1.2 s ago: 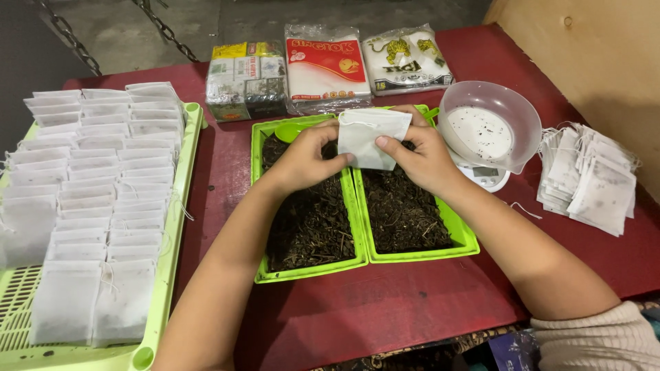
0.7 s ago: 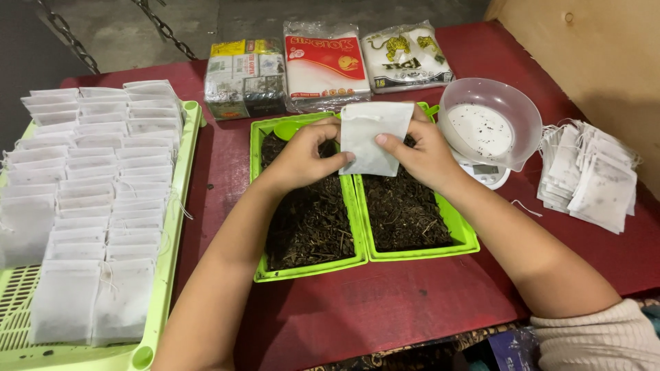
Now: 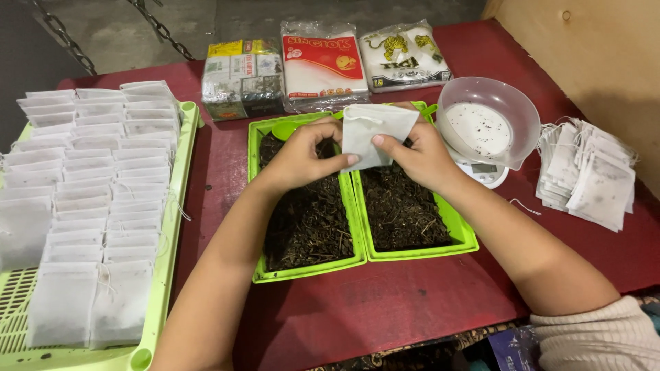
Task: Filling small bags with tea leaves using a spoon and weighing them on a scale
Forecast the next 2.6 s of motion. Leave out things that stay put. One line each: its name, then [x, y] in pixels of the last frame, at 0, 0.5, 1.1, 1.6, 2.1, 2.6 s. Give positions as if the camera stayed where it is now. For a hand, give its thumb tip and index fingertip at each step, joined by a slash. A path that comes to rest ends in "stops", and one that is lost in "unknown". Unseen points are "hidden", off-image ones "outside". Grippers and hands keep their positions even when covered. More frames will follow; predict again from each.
small white drawstring tea bag: [375, 134] [384, 126] [379, 128] [379, 127] [385, 120] [382, 125]
left hand: [354, 160]/[342, 155] [348, 154]/[347, 155] [345, 156]/[345, 152] [346, 154]/[346, 153] [342, 145]/[340, 149] [338, 154]/[344, 152]
right hand: [374, 139]/[372, 127] [385, 125]/[382, 116] [384, 129]/[381, 119] [384, 128]/[382, 119] [390, 123]/[386, 113] [387, 124]/[382, 107]

